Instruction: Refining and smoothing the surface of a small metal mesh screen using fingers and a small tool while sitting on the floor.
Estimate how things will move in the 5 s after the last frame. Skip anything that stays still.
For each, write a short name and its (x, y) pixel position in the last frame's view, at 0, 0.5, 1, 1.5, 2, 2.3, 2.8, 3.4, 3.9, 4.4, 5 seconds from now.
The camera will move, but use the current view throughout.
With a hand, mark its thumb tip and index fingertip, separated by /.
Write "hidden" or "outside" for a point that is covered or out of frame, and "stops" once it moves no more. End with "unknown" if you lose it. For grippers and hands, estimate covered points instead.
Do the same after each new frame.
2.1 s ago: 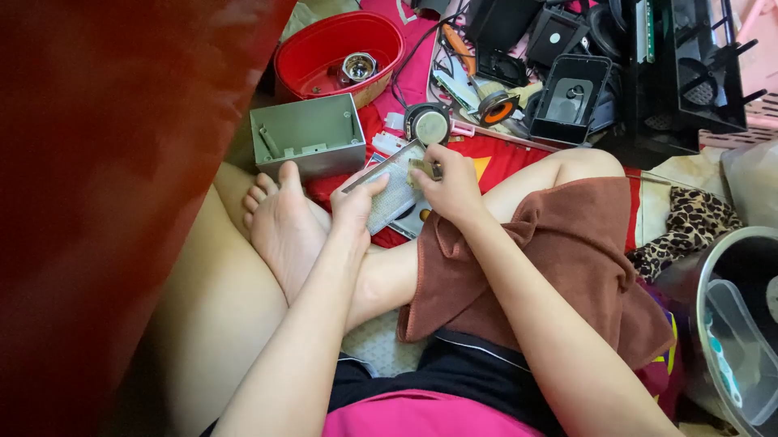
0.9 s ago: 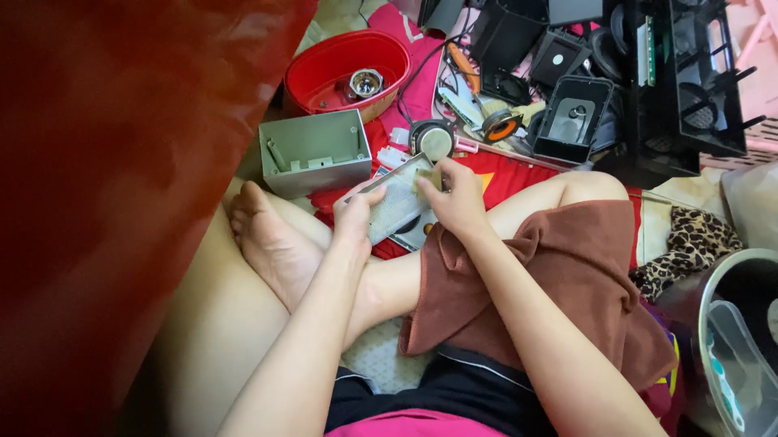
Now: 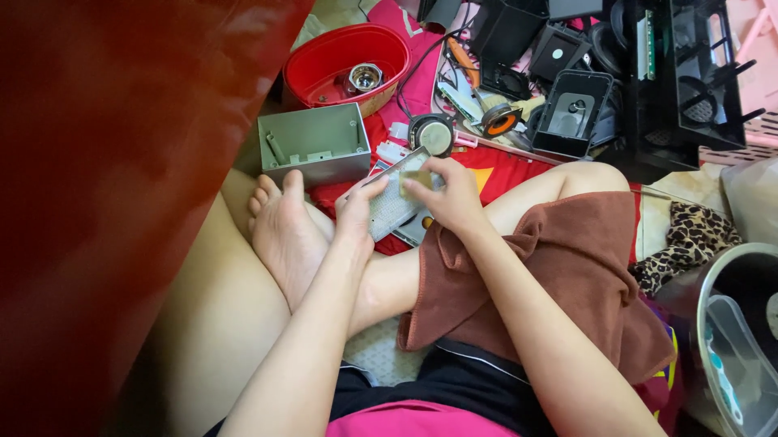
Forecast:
right hand: (406, 184)/(419, 181) (419, 176)/(427, 178) (417, 175)/(426, 176) (402, 189)/(415, 170) (411, 174)/(418, 164) (405, 184)/(419, 171) (404, 181)/(414, 174) (398, 193)/(415, 182) (403, 185)/(415, 181) (404, 186)/(414, 179) (402, 176)/(414, 179)

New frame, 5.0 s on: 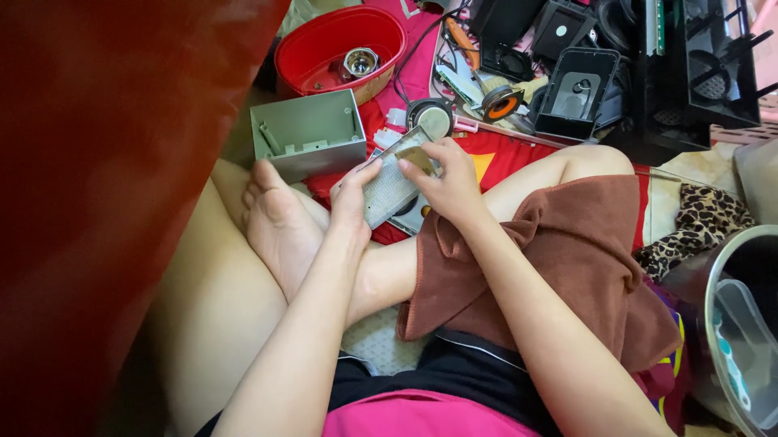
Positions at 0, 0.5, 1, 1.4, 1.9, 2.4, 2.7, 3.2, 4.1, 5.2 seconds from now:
silver metal mesh screen: (394, 178) (395, 180) (405, 179) (409, 177) (403, 176) (400, 175) (401, 179) (399, 179) (403, 172) (401, 172)
small brown sandpaper piece: (415, 161) (407, 181) (425, 162) (419, 175) (408, 181) (407, 176) (406, 179) (406, 175) (420, 161) (410, 169)
left hand: (385, 161)/(377, 157) (385, 161)/(377, 159) (402, 164)/(401, 159) (407, 175)/(404, 163) (399, 161)/(396, 163) (400, 161)/(394, 165) (395, 161)/(393, 169) (392, 159)/(393, 164) (381, 149)/(391, 153) (384, 150)/(395, 153)
right hand: (400, 166)/(413, 168) (399, 184)/(407, 174) (415, 164)/(429, 161) (409, 178)/(422, 168) (395, 188)/(404, 175) (402, 177)/(414, 167) (406, 182)/(416, 172) (404, 177)/(417, 168) (418, 160)/(428, 157) (407, 169)/(422, 165)

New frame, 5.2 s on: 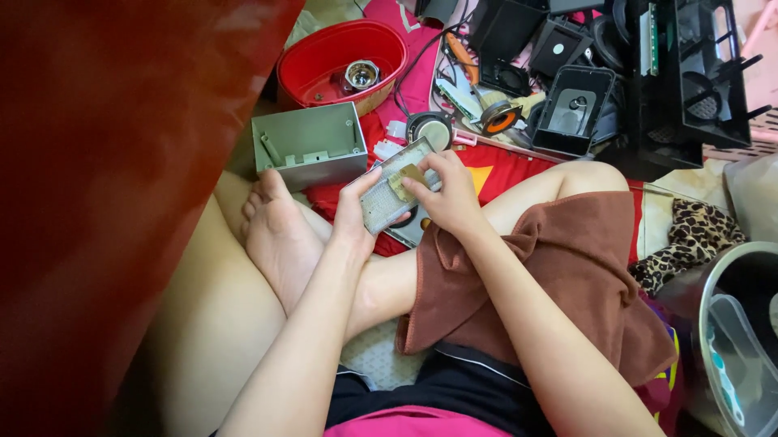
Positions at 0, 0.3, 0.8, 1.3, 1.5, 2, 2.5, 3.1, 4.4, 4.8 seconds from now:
silver metal mesh screen: (397, 186) (399, 185) (398, 187) (397, 187) (399, 185) (400, 181) (402, 183) (405, 176) (408, 174) (406, 182)
small brown sandpaper piece: (406, 182) (402, 186) (401, 190) (403, 186) (409, 180) (408, 179) (397, 206) (414, 165) (385, 201) (412, 175)
left hand: (380, 164)/(391, 166) (379, 164)/(389, 165) (378, 166)/(389, 167) (374, 165)/(387, 167) (379, 167)/(388, 165) (382, 166)/(385, 172) (380, 162)/(377, 172) (390, 160)/(395, 169) (364, 161)/(393, 168) (372, 166)/(395, 173)
right hand: (403, 182)/(418, 178) (399, 188)/(411, 180) (398, 191)/(409, 183) (398, 187)/(410, 181) (405, 179)/(417, 176) (407, 177)/(423, 175) (379, 208)/(391, 203) (411, 165)/(427, 173) (374, 204)/(393, 197) (409, 175)/(425, 178)

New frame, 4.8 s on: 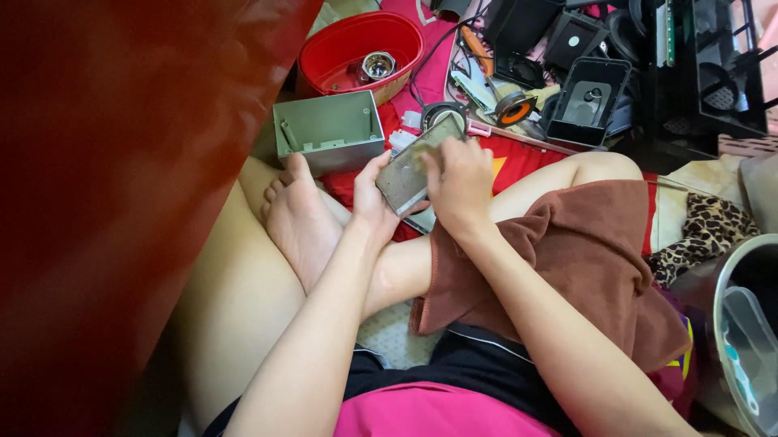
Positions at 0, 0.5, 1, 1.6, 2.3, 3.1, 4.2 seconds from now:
small brown sandpaper piece: (425, 157) (409, 174) (399, 189) (398, 185) hidden hidden (431, 158)
right hand: (422, 156)/(438, 159) (400, 170)/(420, 173) (394, 191)/(415, 190) (393, 182)/(415, 186) (401, 162)/(417, 170) (394, 172)/(410, 176) (423, 153)/(440, 160)

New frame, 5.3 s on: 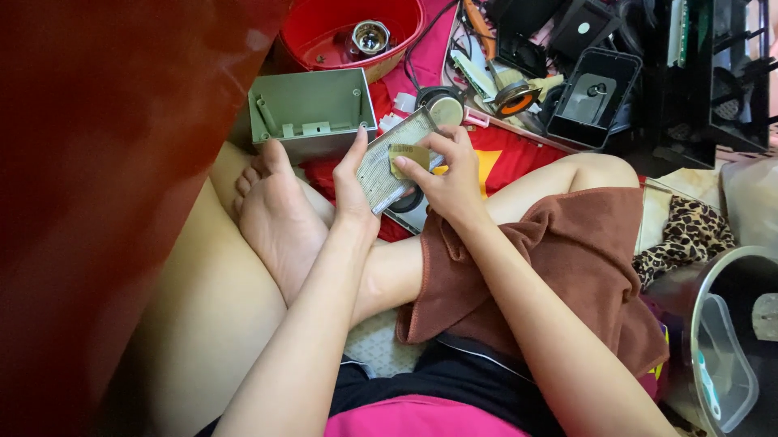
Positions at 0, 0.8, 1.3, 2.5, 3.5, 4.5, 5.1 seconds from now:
small brown sandpaper piece: (408, 160) (406, 158) (426, 146) (391, 166) (413, 147) (414, 150) (398, 159)
left hand: (357, 123)/(392, 136) (356, 123)/(384, 131) (351, 118)/(380, 127) (380, 144)/(374, 147) (364, 134)/(371, 137) (376, 134)/(380, 139) (367, 136)/(377, 142)
right hand: (397, 160)/(415, 154) (394, 156)/(409, 149) (418, 142)/(433, 142) (378, 173)/(401, 161) (400, 148)/(423, 153) (402, 151)/(420, 148) (384, 161)/(400, 157)

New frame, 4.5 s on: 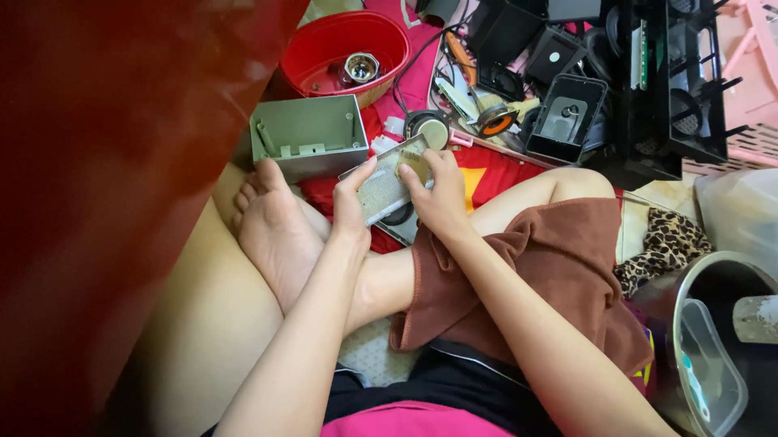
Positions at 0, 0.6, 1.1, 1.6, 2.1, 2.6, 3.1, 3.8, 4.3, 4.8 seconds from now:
small brown sandpaper piece: (412, 168) (397, 176) (398, 173) (395, 177) (399, 176) (398, 179) (395, 180) (393, 181) (397, 171) (392, 179)
left hand: (376, 153)/(380, 157) (368, 154)/(377, 160) (369, 153)/(375, 157) (369, 155)/(372, 158) (371, 154)/(375, 157) (374, 153)/(374, 159) (373, 150)/(373, 159) (371, 156)/(363, 164) (365, 155)/(350, 163) (367, 163)/(354, 166)
right hand: (400, 169)/(417, 165) (384, 178)/(399, 174) (382, 174)/(398, 171) (384, 181)/(400, 177) (387, 179)/(403, 174) (387, 184)/(401, 175) (384, 185)/(399, 177) (384, 188)/(399, 179) (387, 176)/(403, 178) (383, 186)/(397, 181)

